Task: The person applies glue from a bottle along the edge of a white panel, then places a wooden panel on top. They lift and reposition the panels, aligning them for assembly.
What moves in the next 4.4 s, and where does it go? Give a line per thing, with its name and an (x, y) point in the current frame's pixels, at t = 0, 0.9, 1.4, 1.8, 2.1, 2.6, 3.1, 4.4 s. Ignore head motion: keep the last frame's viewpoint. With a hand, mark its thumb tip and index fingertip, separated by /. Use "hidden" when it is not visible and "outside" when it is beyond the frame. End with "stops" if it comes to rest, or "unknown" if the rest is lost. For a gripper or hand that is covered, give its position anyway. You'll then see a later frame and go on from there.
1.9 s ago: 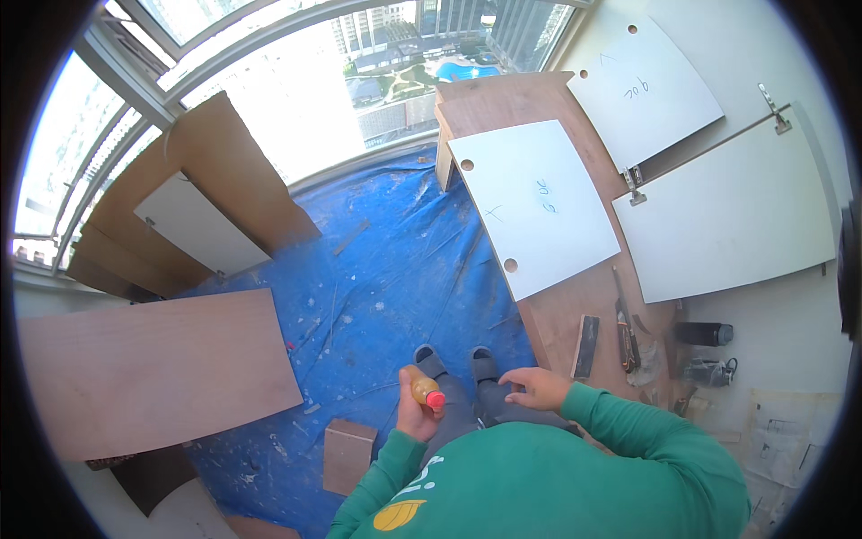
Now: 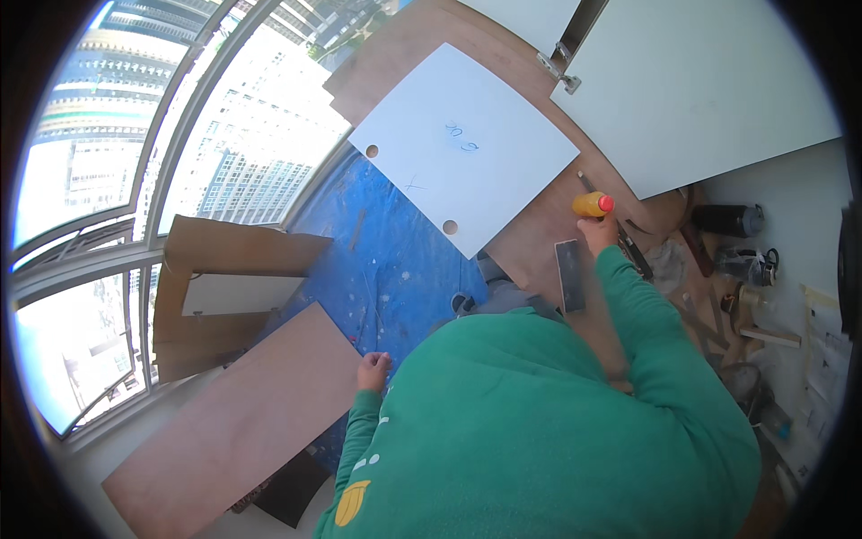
white panel with two holes and blue scribble: (458, 148) (451, 144) (442, 131) (449, 127) (435, 123) (409, 98) (405, 94) (411, 103)
left hand: (386, 357)/(384, 359) (359, 369)/(357, 371) (324, 328)/(325, 328) (321, 323)/(321, 322) (315, 297)/(316, 295) (321, 255)/(322, 250) (326, 259)/(328, 254) (323, 147)/(335, 154)
right hand: (580, 217)/(592, 205) (470, 242)/(471, 248) (482, 230)/(482, 232) (491, 224)/(495, 225) (469, 217)/(476, 220) (407, 186)/(415, 191) (403, 157)/(408, 157) (432, 156)/(433, 153)

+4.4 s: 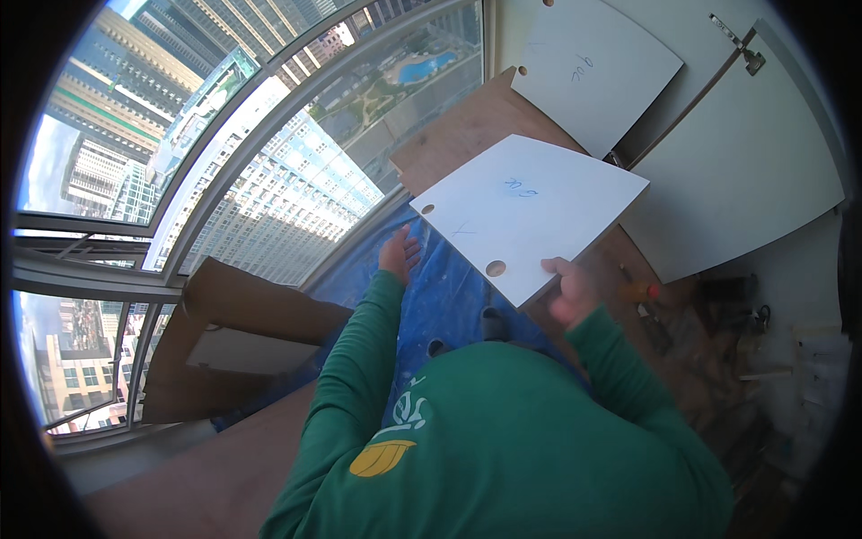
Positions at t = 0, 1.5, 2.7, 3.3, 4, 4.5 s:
white panel with two holes and blue scribble: (520, 205) (476, 217) (452, 211) (387, 174) (387, 185) (570, 99)
left hand: (405, 227)/(407, 235) (433, 218)/(438, 219) (414, 189)/(412, 194) (372, 136)/(364, 119) (255, 186)/(254, 165) (421, 145)/(433, 102)
right hand: (546, 259)/(538, 254) (586, 281)/(583, 296) (531, 228)/(526, 237) (526, 258)/(526, 255) (495, 174)/(504, 154) (678, 85)/(689, 67)

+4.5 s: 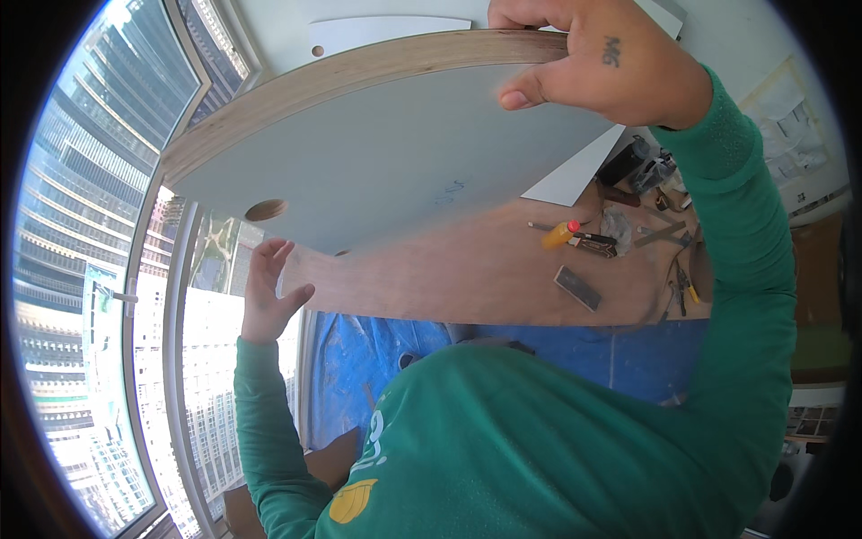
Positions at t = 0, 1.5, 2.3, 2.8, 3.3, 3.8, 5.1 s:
white panel with two holes and blue scribble: (404, 155) (547, 148) stops
left hand: (308, 290)/(285, 242) (355, 414)/(334, 402) (371, 416)/(348, 411) (299, 360)/(314, 328) (310, 342)/(318, 317) (258, 352)/(288, 361) (227, 351)/(222, 327)
right hand: (528, 101)/(517, 60) (589, 114)/(595, 102) (584, 92)/(591, 82) (538, 185)/(530, 169) (463, 275)/(455, 260) (283, 402)/(322, 405) (224, 390)/(227, 368)

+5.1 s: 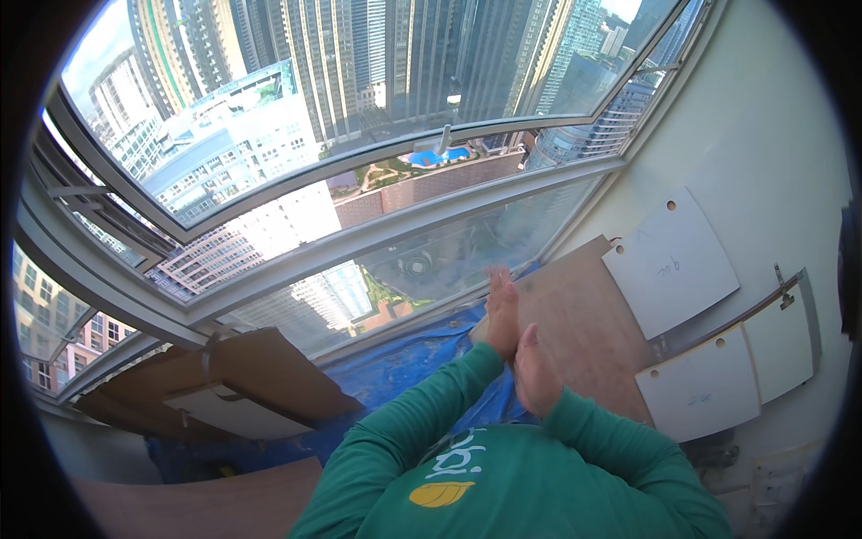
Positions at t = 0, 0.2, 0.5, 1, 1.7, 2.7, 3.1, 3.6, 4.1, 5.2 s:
left hand: (519, 294)/(510, 271) (559, 328)/(556, 304) (539, 322)/(556, 328) (439, 394)/(432, 398) (390, 429)/(388, 438) (393, 422)/(389, 426) (396, 421)/(388, 422) (397, 410)/(392, 421) (386, 422)/(381, 418) (393, 418)/(384, 419)
right hand: (538, 321)/(513, 303) (580, 286)/(559, 284) (592, 304)/(590, 261) (559, 425)/(564, 431) (586, 325)/(590, 331) (700, 224)/(706, 221) (695, 237)/(704, 233) (693, 243)/(703, 236) (710, 234)/(721, 227) (702, 242)/(714, 230)

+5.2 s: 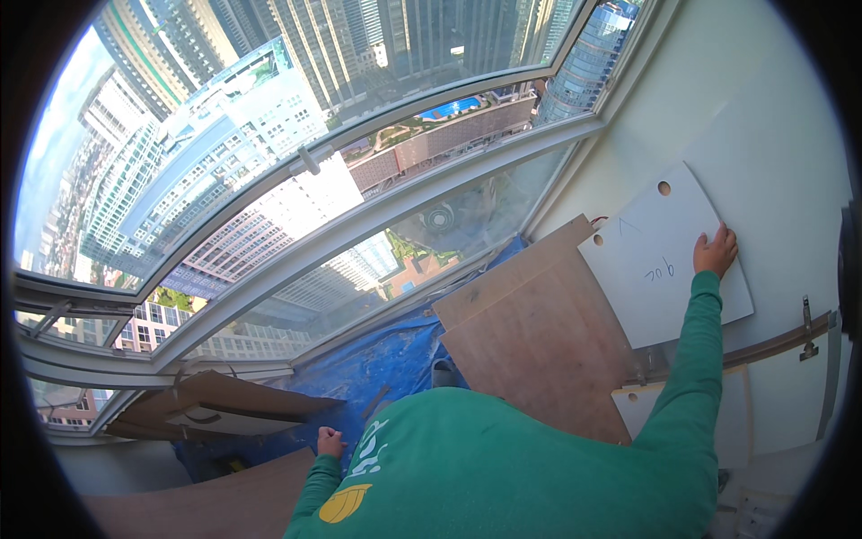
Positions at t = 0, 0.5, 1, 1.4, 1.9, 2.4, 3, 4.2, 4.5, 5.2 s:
left hand: (341, 431)/(334, 433) (339, 429)/(333, 430) (343, 428)/(336, 430) (339, 429)/(336, 430) (336, 425)/(339, 430) (336, 423)/(335, 436) (340, 431)/(338, 438) (346, 433)/(339, 431) (340, 424)/(332, 422) (330, 418)/(324, 417)
right hand: (707, 235)/(724, 221) (705, 240)/(723, 225) (705, 240)/(723, 225) (704, 241)/(723, 225) (704, 241)/(723, 225) (704, 240)/(722, 224) (704, 240)/(722, 224) (702, 239)/(713, 239) (697, 246)/(707, 247) (703, 241)/(710, 232)

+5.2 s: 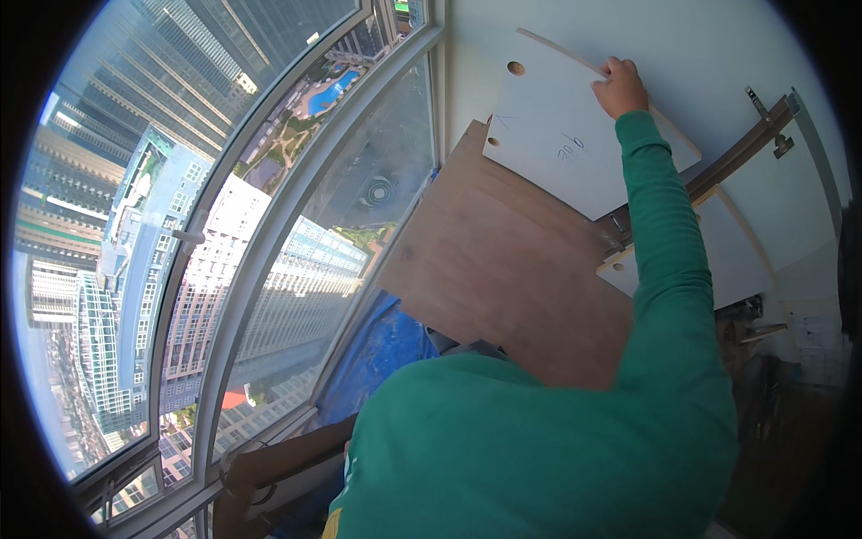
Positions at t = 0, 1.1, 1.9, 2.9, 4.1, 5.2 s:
white panel with two holes marked 90C: (579, 135) (600, 140) (590, 147) (574, 136) (503, 401) (534, 379)
left hand: (359, 434)/(354, 435) (316, 368)/(307, 368) (317, 358)/(309, 359) (360, 414)/(357, 416) (379, 383)/(377, 358) (428, 422)/(411, 392)
right hand: (598, 79)/(600, 67) (579, 74)/(581, 65) (568, 93)/(571, 87) (588, 95)/(603, 84) (646, 531)/(709, 460) (650, 418)/(657, 398)

